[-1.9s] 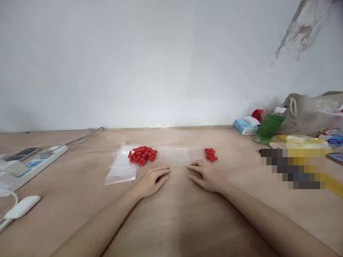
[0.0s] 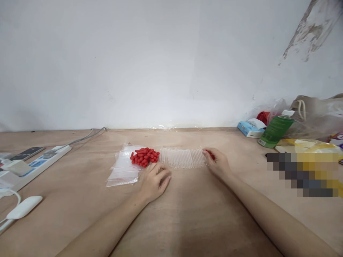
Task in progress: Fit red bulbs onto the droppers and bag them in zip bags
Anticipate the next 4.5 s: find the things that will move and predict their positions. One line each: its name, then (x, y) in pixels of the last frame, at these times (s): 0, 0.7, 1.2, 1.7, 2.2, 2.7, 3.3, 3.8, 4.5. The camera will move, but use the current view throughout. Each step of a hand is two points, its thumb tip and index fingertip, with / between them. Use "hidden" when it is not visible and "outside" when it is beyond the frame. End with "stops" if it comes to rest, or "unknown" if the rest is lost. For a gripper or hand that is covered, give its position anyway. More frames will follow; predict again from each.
red rubber bulb: (211, 155) (193, 164) (193, 164) (190, 167) (189, 169) (189, 170) (189, 174) (188, 173) (191, 162)
clear glass dropper tube: hidden hidden (174, 156) (178, 167) (178, 168) (178, 170) (178, 174) (176, 174) (178, 167)
left hand: (169, 176)/(172, 173) (177, 154)/(171, 154) (174, 153)/(172, 155) (173, 170)/(175, 172) (174, 171)/(177, 172) (175, 172)/(178, 172) (176, 175)/(179, 177) (178, 175)/(180, 176) (177, 171)/(181, 165)
right hand: (205, 152)/(203, 151) (193, 165)/(191, 165) (193, 165)/(190, 165) (190, 169)/(187, 167) (189, 170)/(185, 169) (188, 172)/(185, 172) (188, 176)/(185, 177) (186, 176)/(184, 176) (187, 165)/(187, 159)

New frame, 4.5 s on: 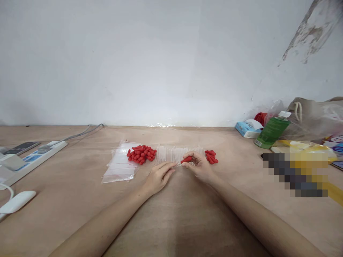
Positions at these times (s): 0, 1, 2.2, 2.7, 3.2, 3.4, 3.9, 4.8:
red rubber bulb: (187, 160) (188, 163) hidden hidden hidden hidden (217, 152) (217, 152)
clear glass dropper tube: (175, 165) (175, 166) hidden hidden hidden hidden (221, 161) (221, 161)
red rubber bulb: hidden hidden (211, 152) (212, 149) (213, 145) (207, 147) (186, 170) (187, 174)
clear glass dropper tube: hidden hidden hidden hidden (169, 153) (172, 150) (174, 168) (175, 173)
left hand: (173, 169)/(178, 163) (175, 172)/(177, 164) (171, 168)/(171, 168) (174, 153)/(169, 153) (171, 153)/(168, 155) (169, 154)/(169, 156) (169, 171)/(175, 169) (171, 176)/(179, 173)
right hand: (183, 164)/(183, 157) (184, 165)/(183, 161) (212, 151)/(212, 151) unknown

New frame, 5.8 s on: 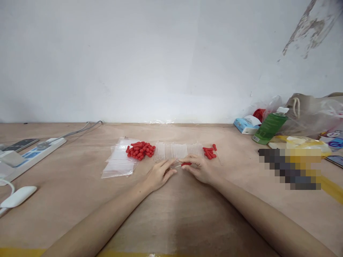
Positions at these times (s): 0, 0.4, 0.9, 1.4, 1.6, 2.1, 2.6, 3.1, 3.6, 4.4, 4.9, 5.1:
red rubber bulb: (186, 163) (226, 132) (219, 148) stops
clear glass dropper tube: (174, 165) (224, 145) (221, 158) stops
red rubber bulb: hidden hidden hidden hidden (211, 147) (222, 138) (218, 140) (187, 166) (185, 168) (186, 173) stops
clear glass dropper tube: hidden hidden hidden hidden hidden hidden (171, 147) (171, 168) (174, 169) (175, 173) stops
left hand: (174, 170)/(178, 160) (173, 169)/(176, 162) (173, 170)/(177, 166) (172, 169)/(175, 166) (172, 161)/(173, 160) (174, 148)/(169, 149) (172, 146)/(170, 150) (169, 170)/(174, 169) (172, 171)/(177, 170) (174, 176)/(179, 173) stops
right hand: (184, 167)/(180, 163) (225, 127)/(220, 126) (219, 141)/(219, 145) (208, 148)/(208, 149) (210, 147)/(210, 147) (223, 137)/(222, 141) (222, 138)/(220, 142) (191, 165)/(185, 161) (188, 169)/(181, 168) (185, 176)/(181, 176) stops

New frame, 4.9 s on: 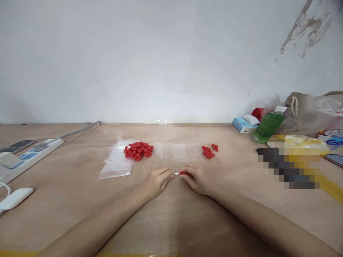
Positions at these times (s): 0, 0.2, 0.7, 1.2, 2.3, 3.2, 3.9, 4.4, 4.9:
red rubber bulb: (184, 173) (184, 174) (199, 150) (213, 144) hidden hidden (210, 147) stops
clear glass dropper tube: (172, 174) (172, 176) (185, 161) (215, 155) hidden hidden hidden (214, 157) (214, 157)
red rubber bulb: hidden hidden hidden hidden hidden (206, 146) (196, 154) (187, 166) (188, 169)
clear glass dropper tube: hidden hidden hidden hidden hidden hidden (176, 146) (175, 166) (176, 168)
left hand: (173, 176)/(177, 174) (174, 177)/(178, 176) (172, 174)/(172, 158) (173, 176)/(175, 165) (175, 150)/(169, 149) (171, 148)/(167, 147) (175, 148)/(172, 150) (172, 169)/(172, 169) (171, 169)/(172, 174)
right hand: (182, 176)/(181, 178) (182, 177)/(180, 179) (195, 153)/(194, 147) (211, 144)/(211, 143) (210, 152)/(212, 156) (206, 148)/(208, 149) (197, 158)/(195, 153) (187, 168)/(183, 167) (186, 171)/(183, 170)

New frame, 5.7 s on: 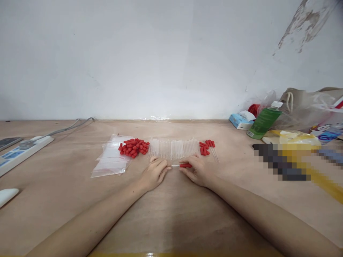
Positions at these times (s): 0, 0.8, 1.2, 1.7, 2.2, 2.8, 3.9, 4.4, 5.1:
red rubber bulb: (184, 166) (183, 168) (181, 169) (192, 153) (213, 138) hidden (208, 140) stops
clear glass dropper tube: (173, 166) (171, 168) (169, 169) (179, 158) (214, 150) hidden hidden hidden hidden
red rubber bulb: hidden hidden hidden hidden hidden (205, 142) (183, 163) (184, 167) (184, 169)
left hand: (169, 167)/(170, 170) (171, 169)/(171, 172) (170, 169)/(169, 173) (171, 166)/(171, 157) (173, 167)/(174, 167) (171, 148)/(168, 149) (166, 167)/(171, 165) (166, 168)/(173, 166) (165, 170)/(173, 168)
right hand: (181, 169)/(180, 166) (178, 171)/(178, 170) (177, 172)/(177, 171) (185, 155)/(187, 152) (208, 137)/(208, 135) (201, 142)/(203, 146) (183, 166)/(178, 164) (183, 170)/(180, 168) (183, 171)/(179, 172)

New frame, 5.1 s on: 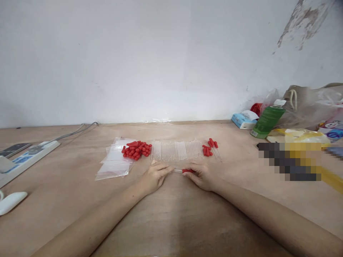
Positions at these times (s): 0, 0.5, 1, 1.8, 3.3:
red rubber bulb: (187, 171) (185, 171) (184, 172) (221, 131) hidden
clear glass dropper tube: (175, 171) (173, 171) (172, 173) (223, 146) hidden
left hand: (168, 172)/(176, 170) (170, 172)/(176, 171) (170, 172)/(176, 171) (172, 170)/(175, 167) (180, 147)/(174, 147)
right hand: (186, 173)/(182, 173) (182, 174)/(181, 174) (181, 175)/(178, 176) (212, 129)/(222, 136) (205, 144)/(204, 144)

